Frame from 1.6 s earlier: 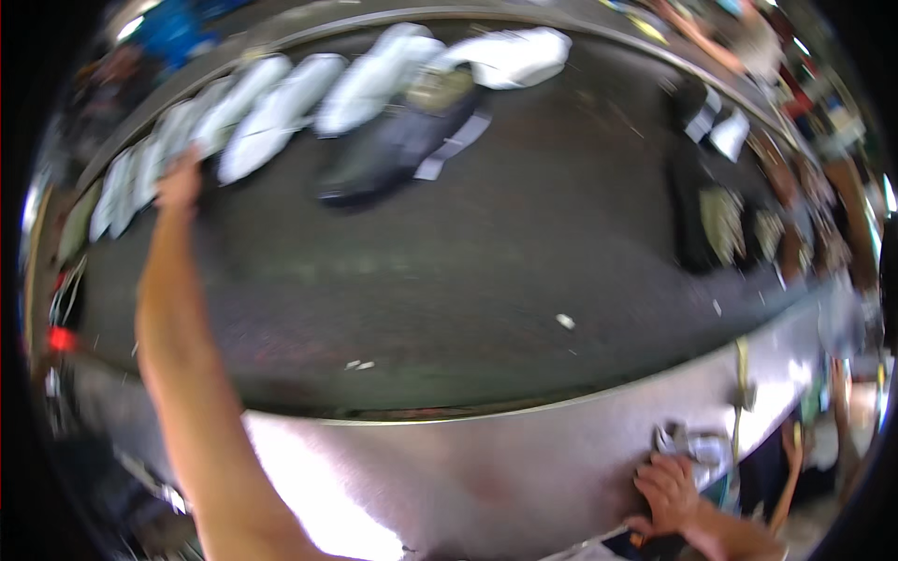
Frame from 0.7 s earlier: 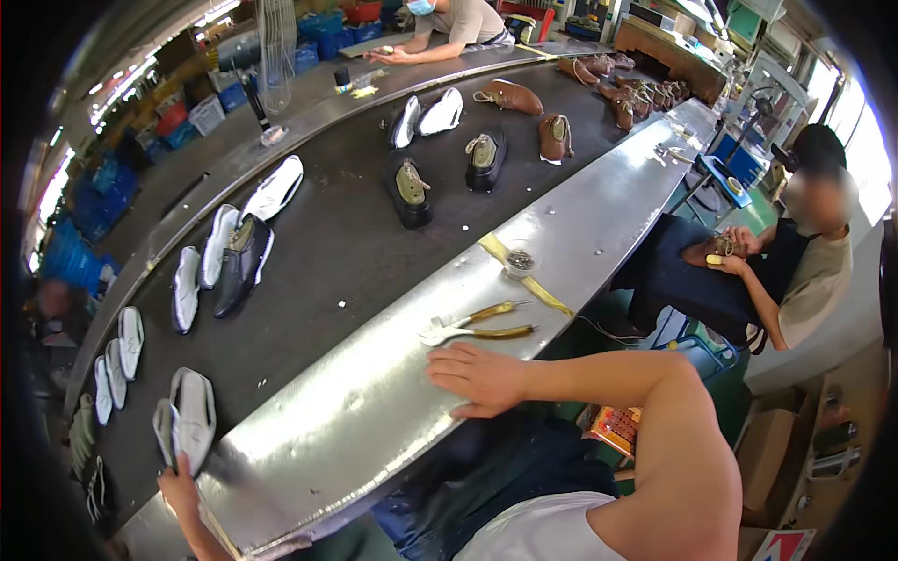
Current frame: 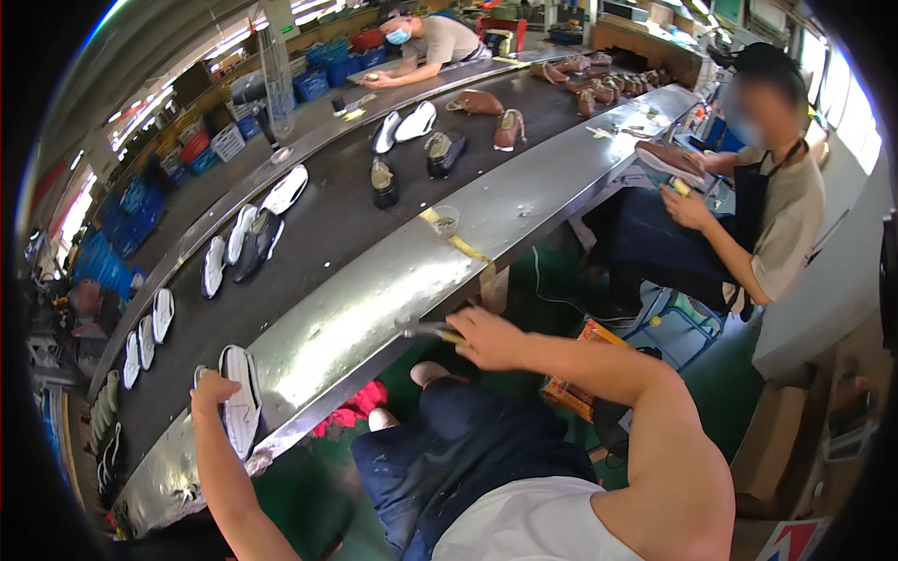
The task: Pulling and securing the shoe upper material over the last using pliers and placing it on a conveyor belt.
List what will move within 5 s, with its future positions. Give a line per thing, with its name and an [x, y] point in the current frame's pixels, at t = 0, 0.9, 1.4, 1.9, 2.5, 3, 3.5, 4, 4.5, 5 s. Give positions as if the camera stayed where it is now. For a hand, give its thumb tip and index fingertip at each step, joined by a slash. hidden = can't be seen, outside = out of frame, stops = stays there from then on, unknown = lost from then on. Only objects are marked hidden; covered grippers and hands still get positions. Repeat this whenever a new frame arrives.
metal lasting pliers with yellowish handles: [438, 331] [438, 436] [430, 446] [423, 438] [442, 427] [445, 435] [425, 405] [471, 472] [403, 387] [475, 383]
black shoe on a last with white insole: [240, 400] [438, 454] [441, 454] [446, 450] [450, 447] [454, 448] [469, 460] [479, 470] [449, 442] [455, 437]
black shoe on a last with white insole: [201, 379] [212, 418] stops
left hand: [240, 380]/[213, 379] [394, 447]/[353, 428] [388, 440]/[379, 422] [398, 435]/[389, 414] [405, 425]/[399, 406] [410, 422]/[397, 402] [462, 481]/[420, 445] [470, 494]/[463, 477] [442, 459]/[405, 417] [447, 465]/[417, 451]
right hand: [460, 352]/[452, 319] [481, 446]/[465, 434] [470, 463]/[457, 455] [459, 444]/[455, 449] [468, 442]/[474, 443] [481, 450]/[474, 433] [454, 439]/[448, 422] [471, 471]/[464, 458] [422, 414]/[418, 399] [491, 404]/[494, 397]

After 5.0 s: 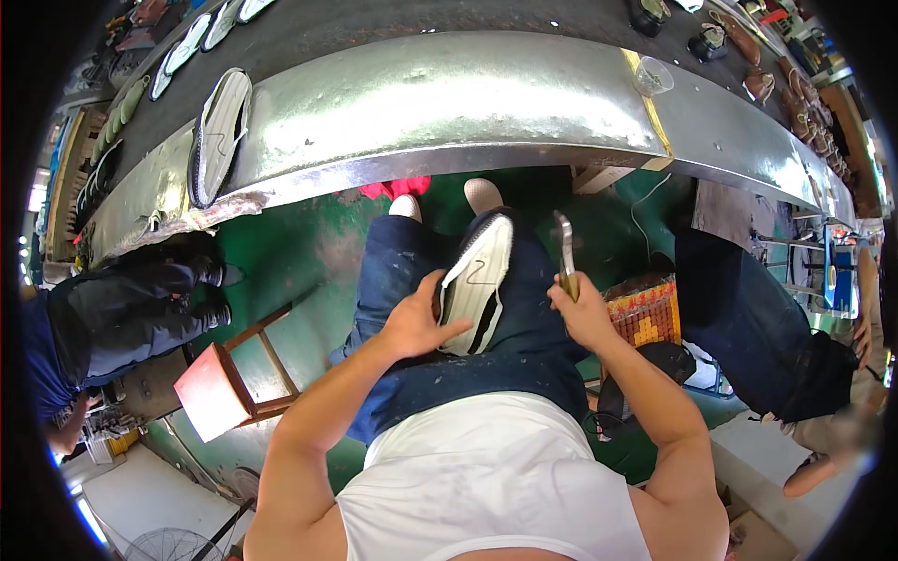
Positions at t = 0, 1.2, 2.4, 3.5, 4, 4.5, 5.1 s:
metal lasting pliers with yellowish handles: [567, 259] [501, 291] [519, 300] [497, 304] [509, 331] [531, 318] [506, 260]
left hand: [464, 319]/[439, 280] [462, 283]/[446, 292] [485, 257]/[485, 252] [485, 260]/[486, 260] [482, 287]/[476, 260] [470, 324]/[449, 273] [472, 307]/[451, 261]
right hand: [554, 287]/[558, 281] [511, 308]/[511, 303] [517, 313]/[510, 323] [518, 322]/[518, 304] [532, 339]/[533, 330] [537, 341]/[544, 346] [517, 267]/[520, 280]

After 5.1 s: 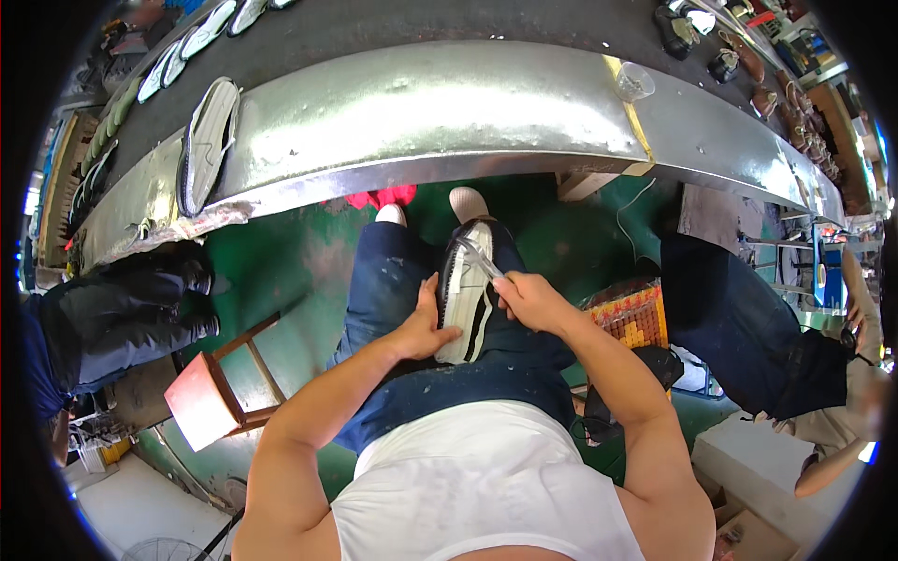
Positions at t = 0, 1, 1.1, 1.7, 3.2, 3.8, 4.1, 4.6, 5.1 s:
metal lasting pliers with yellowish handles: [490, 269] [503, 304] [503, 305] [487, 325] [516, 272] [498, 292] [488, 293] [514, 223] [495, 229]
left hand: [457, 316]/[435, 271] [447, 282]/[446, 281] [446, 284]/[448, 285] [442, 319]/[441, 291] [466, 320]/[476, 285] [458, 329]/[455, 286] [451, 316]/[435, 280] [464, 286]/[447, 252] [472, 273]/[461, 258]
right hand: [500, 276]/[504, 289] [522, 325]/[524, 310] [519, 329]/[520, 314] [529, 347]/[519, 326] [523, 300]/[526, 289] [505, 308]/[520, 305] [495, 309]/[505, 307] [497, 249]/[500, 244] [471, 253]/[495, 238]

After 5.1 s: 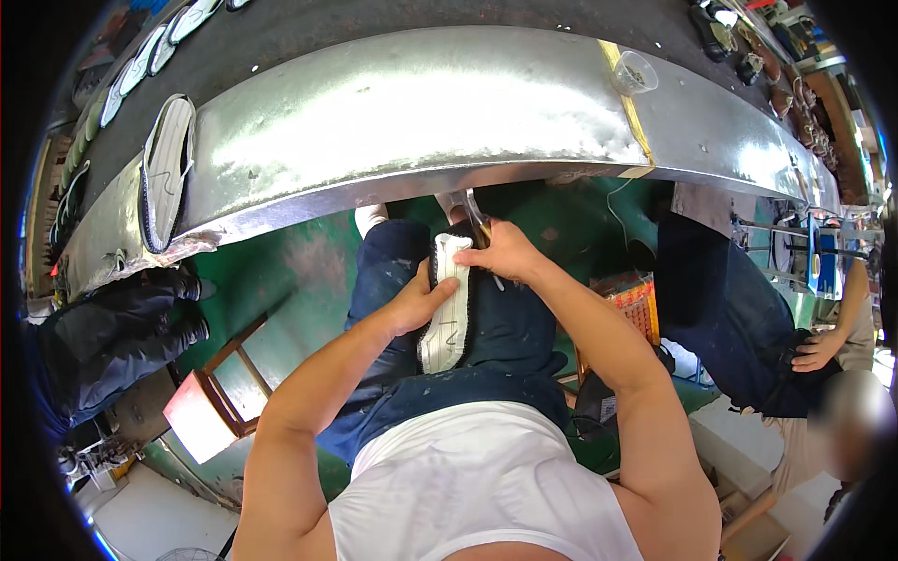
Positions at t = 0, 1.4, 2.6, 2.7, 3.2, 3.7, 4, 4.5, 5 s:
metal lasting pliers with yellowish handles: [478, 229] [525, 88] [527, 88] [526, 88] [433, 299] [413, 305] [420, 286] [417, 289] [391, 261]
black shoe on a last with white insole: [446, 300] [236, 117] [314, 1] stops
black shoe on a last with white insole: [167, 173] [167, 173] [173, 204] [190, 231] [374, 315] [373, 317] [379, 313] [386, 308] [387, 309]
left hand: [456, 278]/[443, 258] [273, 140]/[216, 138] [170, 140]/[176, 124] [151, 184]/[163, 143] [367, 290]/[346, 243] [353, 285]/[347, 243] [350, 276]/[348, 245] [361, 270]/[356, 244] [362, 271]/[357, 239]
right hand: [454, 257]/[479, 236] [528, 107]/[549, 86] [530, 109]/[553, 87] [529, 107]/[551, 87] [439, 338]/[452, 331] [413, 325]/[417, 336] [417, 304]/[431, 308] [429, 310]/[447, 295] [392, 282]/[416, 283]

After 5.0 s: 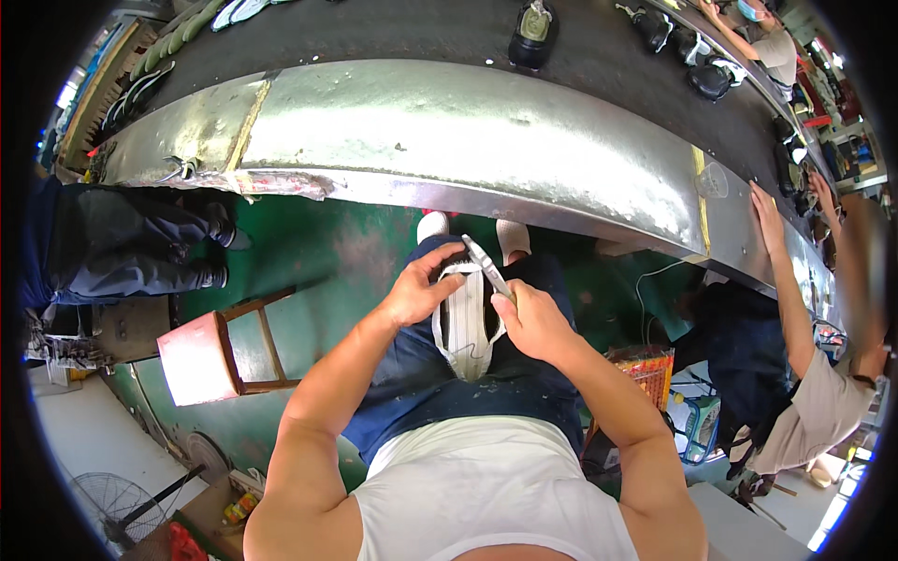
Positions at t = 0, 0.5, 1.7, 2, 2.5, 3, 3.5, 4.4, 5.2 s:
metal lasting pliers with yellowish handles: [492, 275] [522, 302] [517, 350] [535, 364] [544, 325] [568, 295] [577, 286] [536, 313] [557, 333]
black shoe on a last with white insole: [467, 317] [487, 314] [513, 320] [522, 321] [527, 317] [521, 316] [518, 317] [523, 318] [511, 316]
left hand: [460, 275]/[460, 245] [459, 326]/[456, 293] [473, 303]/[495, 307] [487, 313]/[491, 301] [499, 325]/[499, 293] [500, 329]/[515, 297] [499, 331]/[517, 302] [491, 331]/[486, 297] [539, 277]/[532, 245]
right hand: [492, 294]/[505, 302] [498, 329]/[499, 329] [539, 366]/[538, 355] [553, 383]/[551, 366] [556, 341]/[560, 330] [569, 317]/[570, 315] [571, 302]/[567, 301] [538, 334]/[548, 337] [549, 355]/[549, 353]

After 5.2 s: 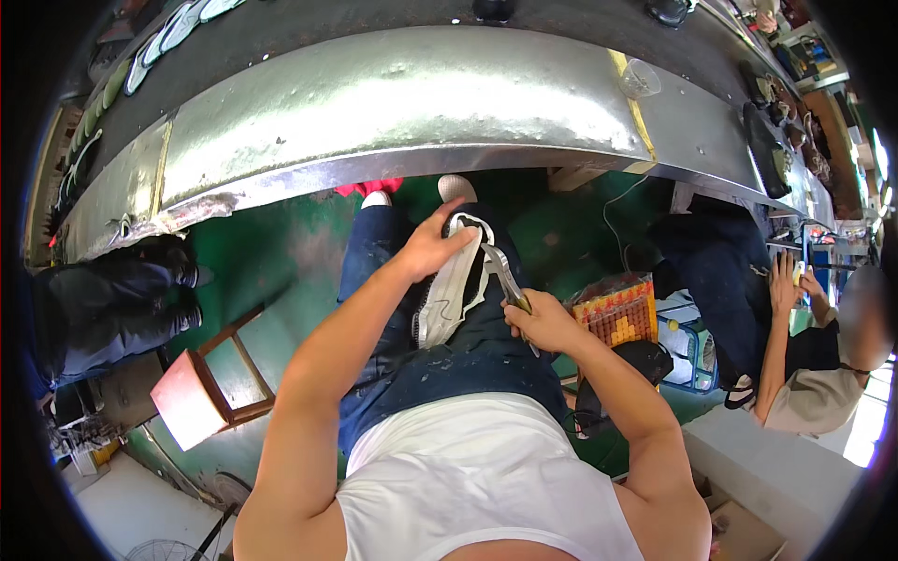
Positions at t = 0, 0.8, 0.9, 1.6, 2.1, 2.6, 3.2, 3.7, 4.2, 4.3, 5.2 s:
metal lasting pliers with yellowish handles: [511, 286] [435, 295] [433, 289] [442, 260] [502, 251] [522, 250] [542, 277] [491, 303] [493, 294] [486, 292] [508, 301]
black shoe on a last with white insole: [450, 280] [412, 300] [414, 299] [410, 294] [447, 277] [456, 271] [432, 271] [449, 295] [459, 297] [455, 295] [466, 296]
left hand: [473, 232]/[461, 202] [397, 269]/[396, 237] [390, 259]/[389, 232] [386, 264]/[376, 227] [445, 313]/[413, 252] [450, 327]/[419, 245] [464, 235]/[436, 159] [427, 277]/[428, 275] [439, 277]/[440, 274] [440, 273]/[441, 261] [469, 294]/[462, 267]
right hand: [507, 312]/[508, 310] [448, 324]/[462, 310] [450, 316]/[461, 303] [438, 288]/[452, 287] [504, 277]/[516, 272] [513, 273]/[521, 279] [529, 292]/[530, 297] [500, 331]/[502, 328] [513, 319]/[522, 317] [508, 309]/[518, 302] [520, 316]/[520, 299]

